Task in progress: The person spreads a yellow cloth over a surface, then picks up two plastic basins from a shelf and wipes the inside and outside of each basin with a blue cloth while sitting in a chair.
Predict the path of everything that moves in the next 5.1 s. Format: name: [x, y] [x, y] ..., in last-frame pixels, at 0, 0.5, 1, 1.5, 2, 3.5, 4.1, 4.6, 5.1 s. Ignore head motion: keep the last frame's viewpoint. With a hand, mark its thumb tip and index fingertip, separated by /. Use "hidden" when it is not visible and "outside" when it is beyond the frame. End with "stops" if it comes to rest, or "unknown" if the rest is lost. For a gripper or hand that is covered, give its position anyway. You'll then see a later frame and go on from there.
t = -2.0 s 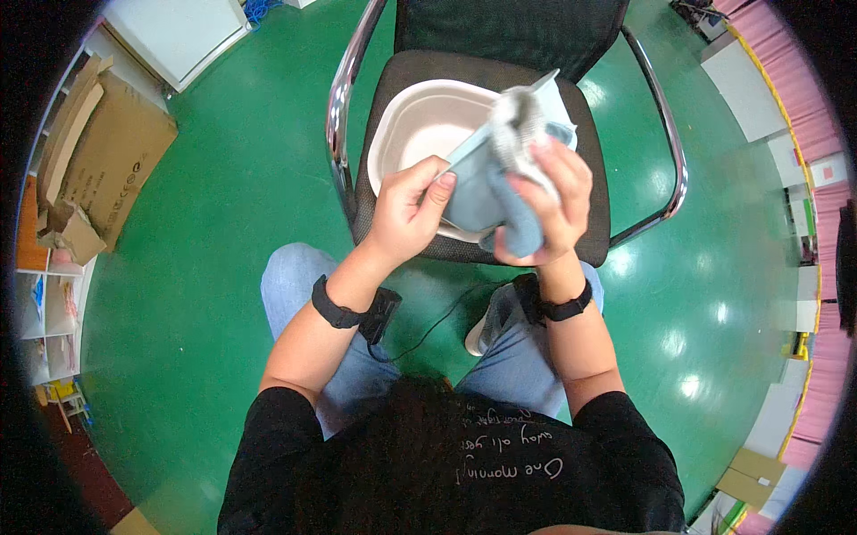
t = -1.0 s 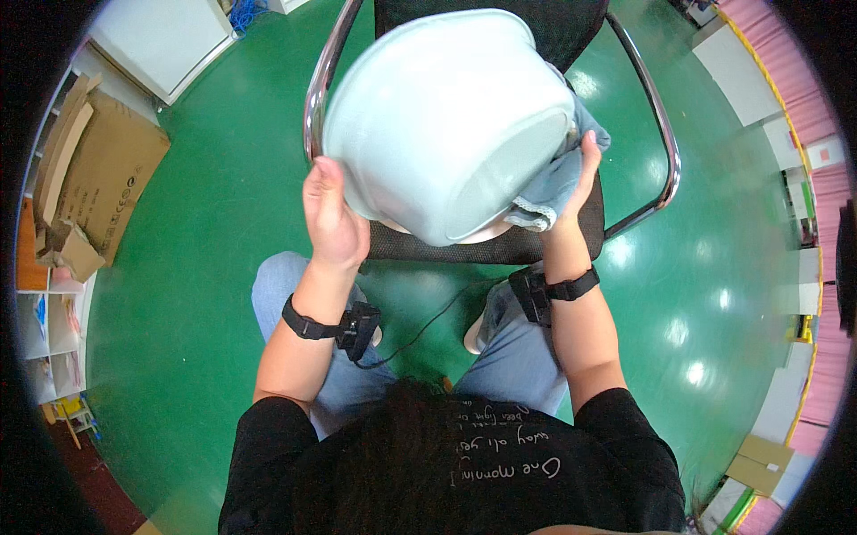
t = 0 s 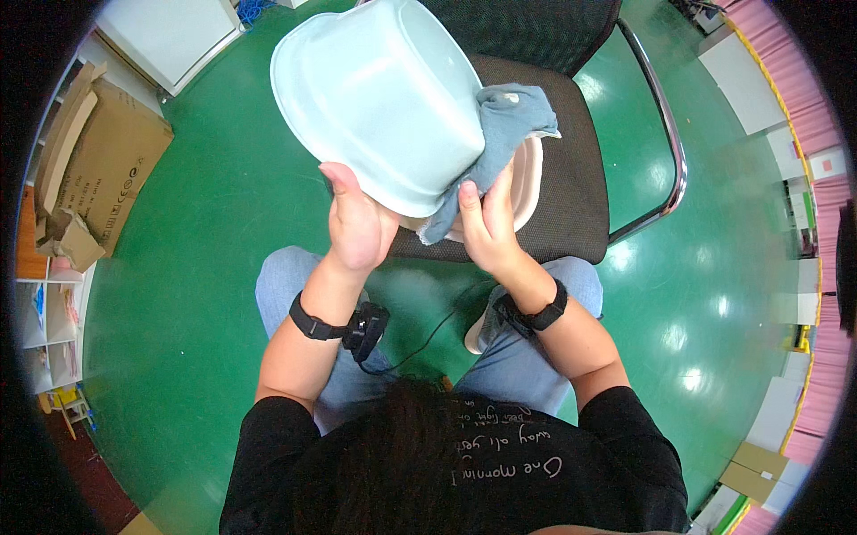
light blue plastic basin: [379, 107] [379, 99] [399, 96] [442, 103] [391, 111] [417, 126] [506, 148] [507, 156] [478, 105]
blue cloth: [501, 140] [515, 140] [500, 159] [527, 138] [417, 161] [476, 114] [561, 63] [528, 145] [494, 225]
left hand: [318, 164]/[372, 109] [376, 191]/[434, 140] [418, 200]/[466, 170] [473, 226]/[490, 188] [315, 149]/[371, 119] [336, 146]/[391, 122] [461, 286]/[464, 246] [472, 275]/[490, 242] [393, 189]/[425, 162]
right hand: [458, 187]/[504, 141] [446, 207]/[509, 149] [434, 225]/[454, 185] [462, 218]/[499, 159] [449, 219]/[426, 202] [478, 199]/[488, 145] [541, 146]/[542, 116] [540, 156]/[509, 133] [546, 138]/[504, 121]

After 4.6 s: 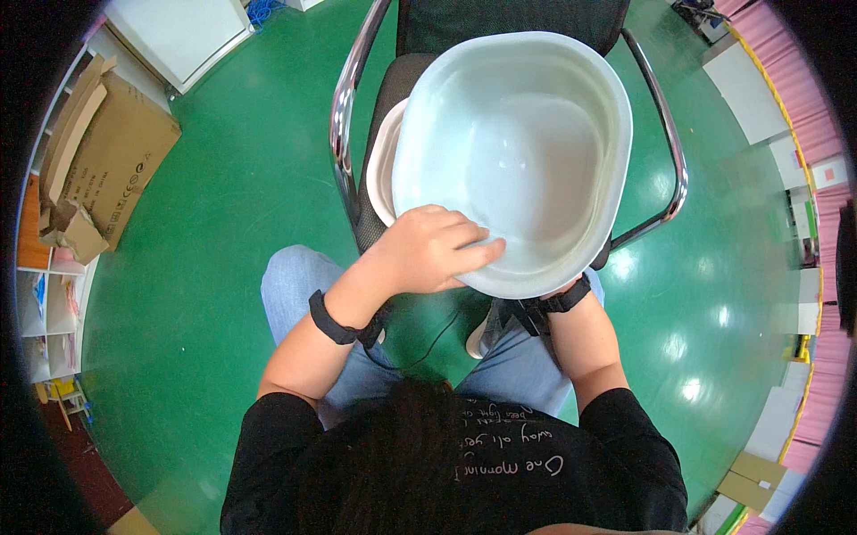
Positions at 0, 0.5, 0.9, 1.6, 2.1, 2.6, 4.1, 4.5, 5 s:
light blue plastic basin: [512, 163] [485, 113] [453, 100] [484, 112] [485, 110] [464, 120] [567, 195] [571, 196] [547, 167]
blue cloth: [532, 152] [498, 229] [518, 205] [529, 217] [559, 181] [587, 148] hidden hidden hidden
left hand: [476, 277]/[494, 245] [402, 192]/[433, 167] [412, 192]/[449, 176] [429, 190]/[443, 137] [367, 147]/[374, 108] [385, 164]/[377, 123] [484, 286]/[501, 212] [489, 284]/[522, 237] [481, 264]/[491, 198]
right hand: [544, 163]/[514, 141] [549, 146]/[509, 129] [547, 152]/[520, 124] [576, 150]/[550, 132] [598, 153]/[567, 129] [578, 144]/[579, 131] [517, 200]/[516, 160] [534, 235]/[527, 176] [470, 235]/[474, 173]

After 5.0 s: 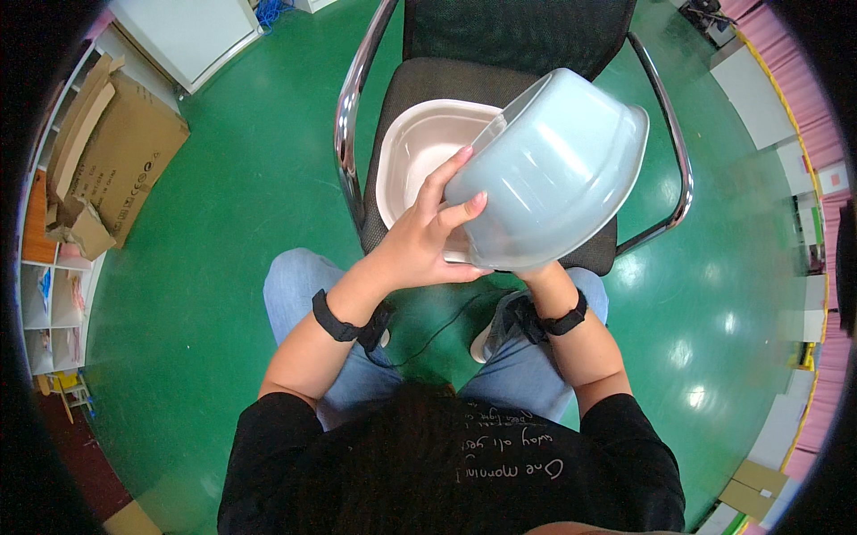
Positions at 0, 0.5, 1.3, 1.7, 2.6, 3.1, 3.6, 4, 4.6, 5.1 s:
light blue plastic basin: [552, 171] [528, 159] [534, 160] [550, 178] [524, 184] [535, 184] [532, 171] [538, 174] [550, 208] [550, 215]
blue cloth: hidden hidden hidden hidden hidden hidden [506, 262] [472, 267] hidden hidden
left hand: [485, 268]/[495, 202] [480, 274]/[473, 192] [481, 276]/[475, 206] [485, 278]/[487, 212] [481, 278]/[514, 249] [463, 267]/[493, 239] [460, 255]/[486, 205] [455, 264]/[481, 216] [482, 284]/[511, 246] [479, 292]/[503, 250]
right hand: [475, 239]/[479, 177] [465, 229]/[461, 184] [462, 238]/[456, 183] [470, 224]/[474, 174] [540, 203]/[519, 162] [547, 172]/[528, 146] [589, 169]/[551, 138] [528, 182]/[511, 141] [553, 205]/[534, 161] [539, 200]/[522, 159]

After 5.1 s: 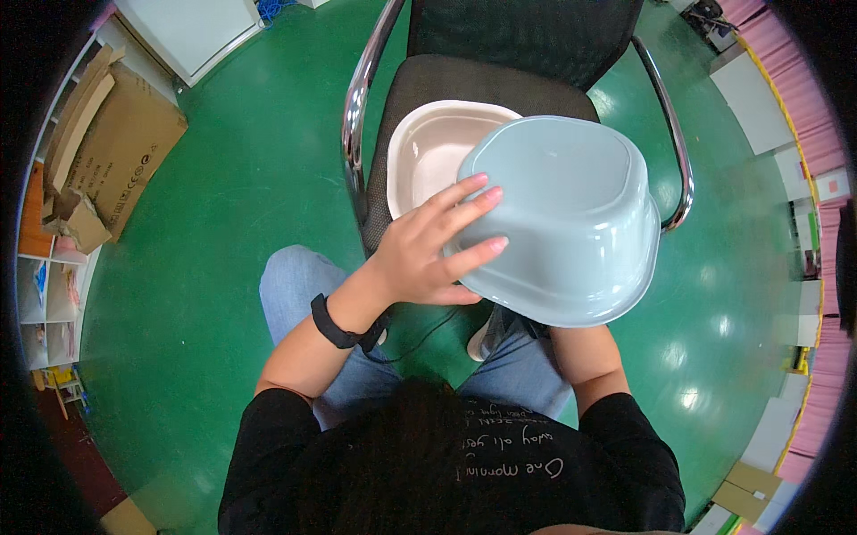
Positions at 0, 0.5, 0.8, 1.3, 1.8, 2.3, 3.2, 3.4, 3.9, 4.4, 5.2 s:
light blue plastic basin: [557, 214] [552, 209] [555, 211] [550, 214] [553, 211] [520, 145] [526, 146] [520, 143] [535, 141] [550, 146] [470, 108]
blue cloth: hidden hidden hidden hidden hidden [464, 202] [514, 195] [503, 186] [475, 206] [496, 232] [568, 175]
left hand: [485, 290]/[513, 247] [494, 287]/[517, 252] [488, 265]/[509, 230] [467, 230]/[471, 152] [472, 243]/[456, 144] [435, 183]/[413, 145] [452, 194]/[406, 123] [449, 196]/[411, 136] [469, 210]/[418, 133] [480, 250]/[444, 136] [404, 159]/[390, 130]
right hand: [545, 199]/[528, 158] [553, 209]/[535, 167] [554, 208]/[536, 168] [550, 213]/[533, 172] [501, 212]/[498, 170] [469, 209]/[474, 197] [533, 165]/[541, 142] [511, 175]/[518, 155] [477, 210]/[468, 188] [496, 205]/[478, 186] [623, 158]/[620, 140]

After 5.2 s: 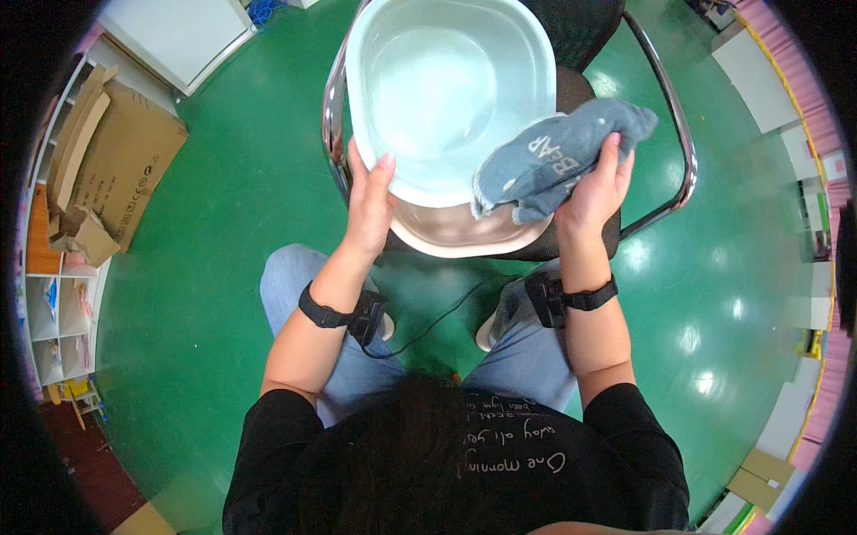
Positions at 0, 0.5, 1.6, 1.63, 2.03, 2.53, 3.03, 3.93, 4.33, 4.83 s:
light blue plastic basin: [451, 96] [468, 106] [527, 143] [524, 143] [498, 132] [498, 131] [505, 133] [493, 130] [493, 129] [497, 124]
blue cloth: [560, 158] [595, 143] [540, 179] [540, 179] [452, 172] [495, 178] [521, 132] [459, 164] [475, 172] [478, 163]
left hand: [386, 154]/[374, 126] [394, 159]/[382, 128] [460, 249]/[425, 131] [460, 248]/[424, 130] [418, 190]/[393, 124] [416, 185]/[396, 125] [433, 199]/[405, 127] [418, 188]/[398, 131] [416, 174]/[398, 128] [416, 174]/[401, 130]
right hand: [616, 137]/[612, 119] [627, 148]/[649, 142] [502, 184]/[488, 142] [496, 188]/[477, 149] [478, 202]/[447, 188] [503, 194]/[493, 189] [524, 160]/[526, 123] [470, 198]/[437, 178] [487, 201]/[463, 187] [480, 197]/[468, 177]

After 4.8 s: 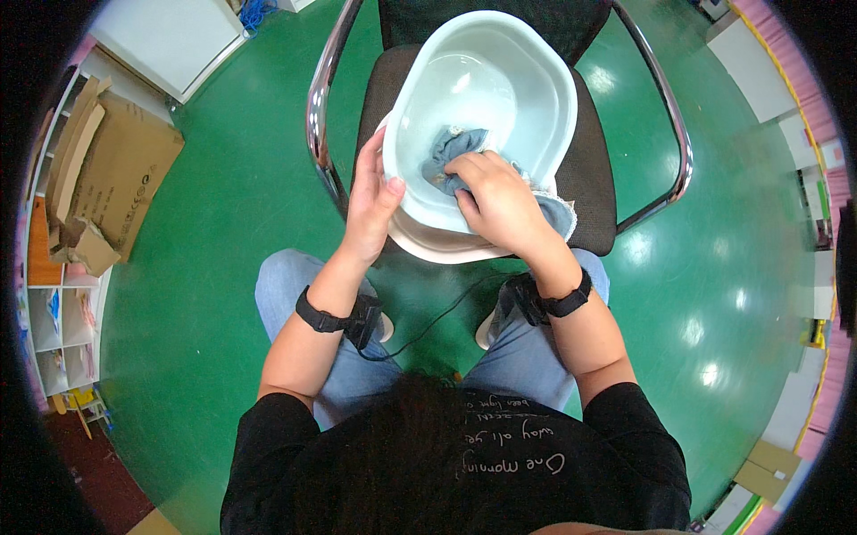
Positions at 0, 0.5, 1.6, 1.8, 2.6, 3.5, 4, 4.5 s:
light blue plastic basin: [479, 120] [492, 124] [465, 121] [459, 119] [471, 138] [484, 130] [490, 131] [447, 107]
blue cloth: [463, 160] [464, 159] [490, 162] [525, 148] [492, 143] [457, 153] [455, 156] [628, 147]
left hand: [397, 175]/[384, 131] [456, 249]/[386, 121] [412, 173]/[349, 116] [409, 171]/[355, 120] [409, 190]/[360, 123] [423, 179]/[372, 116] [419, 175]/[375, 119] [353, 152]/[359, 125]
right hand: [466, 195]/[454, 175] [458, 180]/[452, 159] [507, 147]/[516, 113] [541, 136]/[558, 107] [494, 164]/[488, 127] [484, 191]/[459, 169] [489, 183]/[464, 155] [640, 156]/[679, 159]

